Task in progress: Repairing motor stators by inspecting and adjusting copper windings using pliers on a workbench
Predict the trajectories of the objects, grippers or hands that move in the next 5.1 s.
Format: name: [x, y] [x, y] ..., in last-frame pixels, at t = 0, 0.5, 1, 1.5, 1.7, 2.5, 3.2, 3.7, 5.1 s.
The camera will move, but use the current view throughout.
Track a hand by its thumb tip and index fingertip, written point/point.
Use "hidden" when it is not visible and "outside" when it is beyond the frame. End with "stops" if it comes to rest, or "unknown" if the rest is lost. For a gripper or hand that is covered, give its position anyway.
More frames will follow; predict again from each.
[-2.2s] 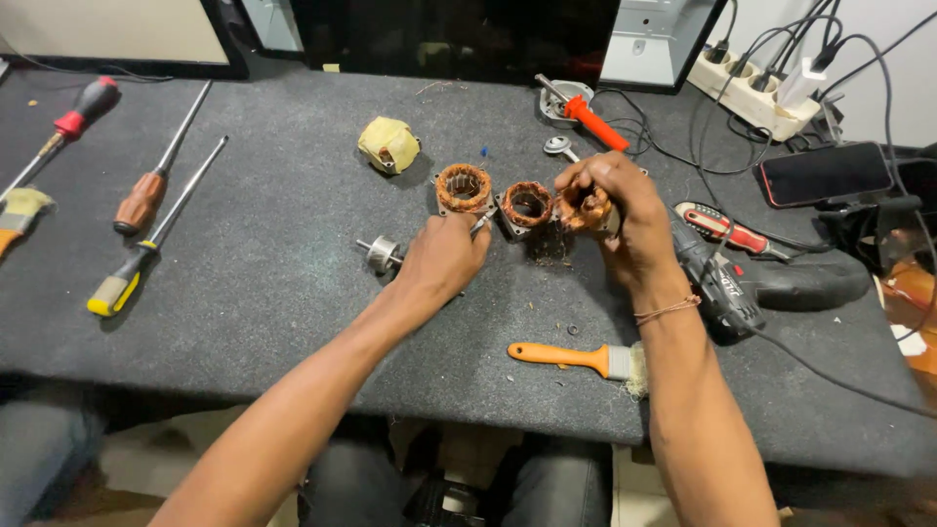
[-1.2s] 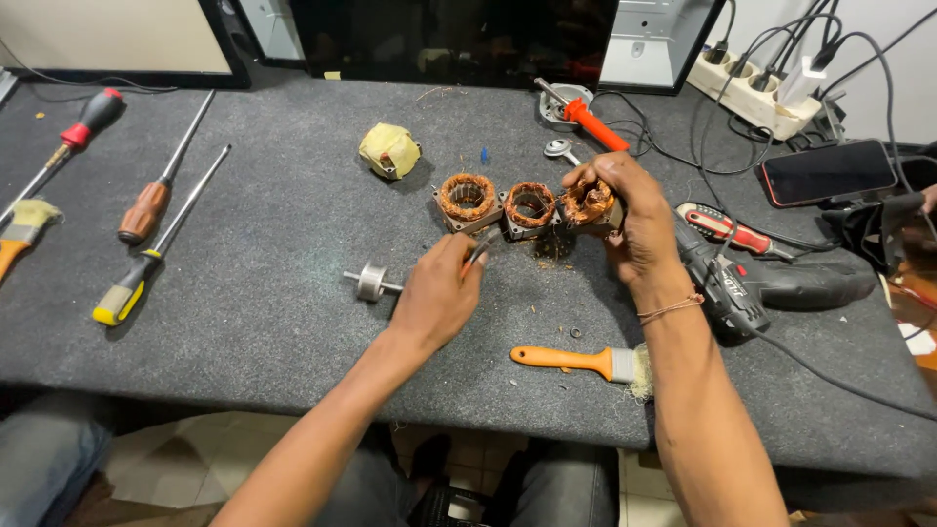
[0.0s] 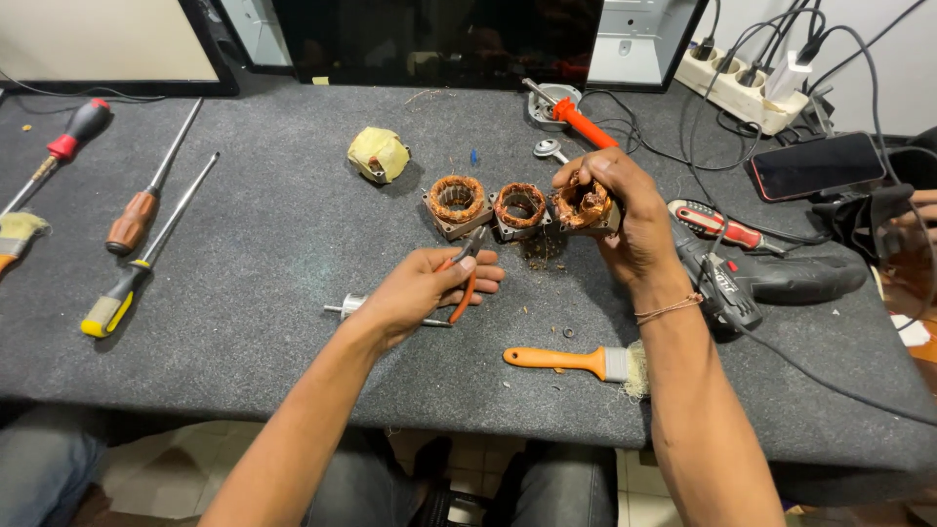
red-handled cutting pliers: [466, 268] [467, 268] [470, 268] [471, 268] [471, 268] [476, 258] [475, 248] [478, 248] [496, 304]
stator with loose copper windings: [584, 206] [587, 211] [587, 211] [591, 210] [591, 209] [594, 213] [593, 210] [590, 210] [539, 222]
left hand: [473, 263]/[494, 258] [472, 262]/[492, 259] [476, 263]/[496, 260] [477, 262]/[497, 259] [477, 262]/[497, 258] [483, 250]/[502, 247] [499, 248]/[506, 244] [502, 244]/[493, 277] [514, 181]/[523, 163]
right hand: [597, 162]/[587, 177] [601, 165]/[590, 180] [600, 167]/[590, 182] [602, 165]/[593, 181] [602, 165]/[593, 181] [608, 167]/[597, 183] [606, 167]/[595, 184] [601, 165]/[590, 182] [552, 191]/[545, 205]

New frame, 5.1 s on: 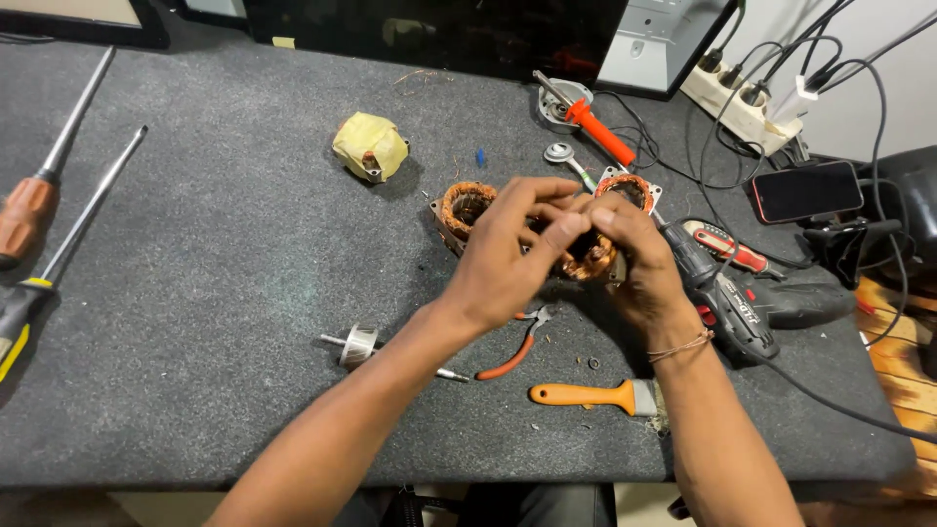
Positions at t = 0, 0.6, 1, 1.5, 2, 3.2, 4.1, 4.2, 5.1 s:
stator with loose copper windings: [590, 253] [611, 235] [616, 233] [618, 211] [611, 214] [601, 219] [593, 224] stops
left hand: [580, 212]/[576, 185] [567, 224]/[578, 226] [563, 226]/[576, 224] [559, 220]/[569, 224] [553, 215]/[566, 215] [553, 217]/[568, 219] [560, 229]/[579, 226] [562, 229]/[581, 226] [554, 222]/[578, 219]
right hand: [602, 217]/[589, 230] [631, 199]/[614, 208] [632, 196]/[614, 203] [662, 176]/[613, 164] [647, 186]/[611, 166] [624, 227]/[599, 171] [601, 242]/[590, 169] [601, 239]/[590, 170] [616, 244]/[588, 182]

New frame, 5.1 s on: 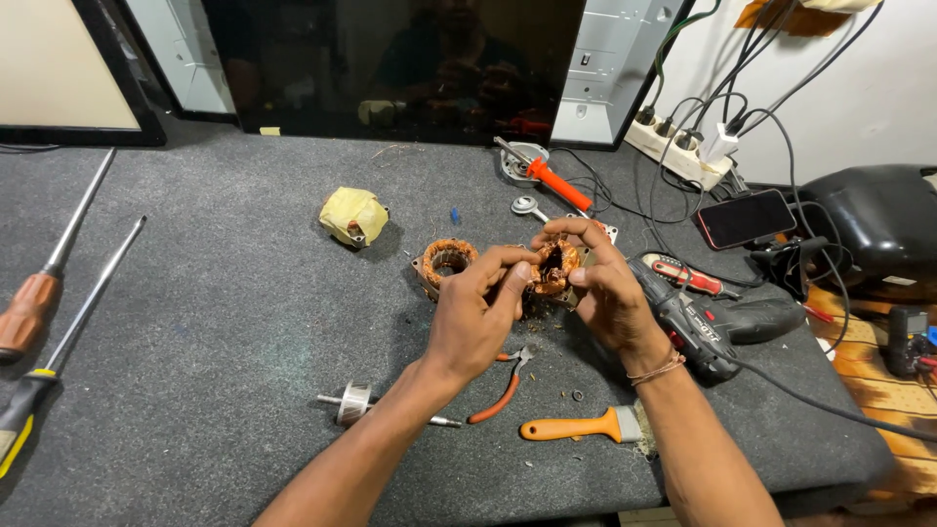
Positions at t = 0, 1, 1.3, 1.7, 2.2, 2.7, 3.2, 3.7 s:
left hand: [519, 267]/[540, 262] [532, 274]/[547, 275] [533, 275]/[545, 273] [531, 276]/[543, 281] stops
right hand: [576, 280]/[548, 229] [561, 301]/[529, 245] [561, 292]/[533, 245] [560, 291]/[530, 244] [557, 290]/[530, 245] [555, 298]/[524, 249] stops

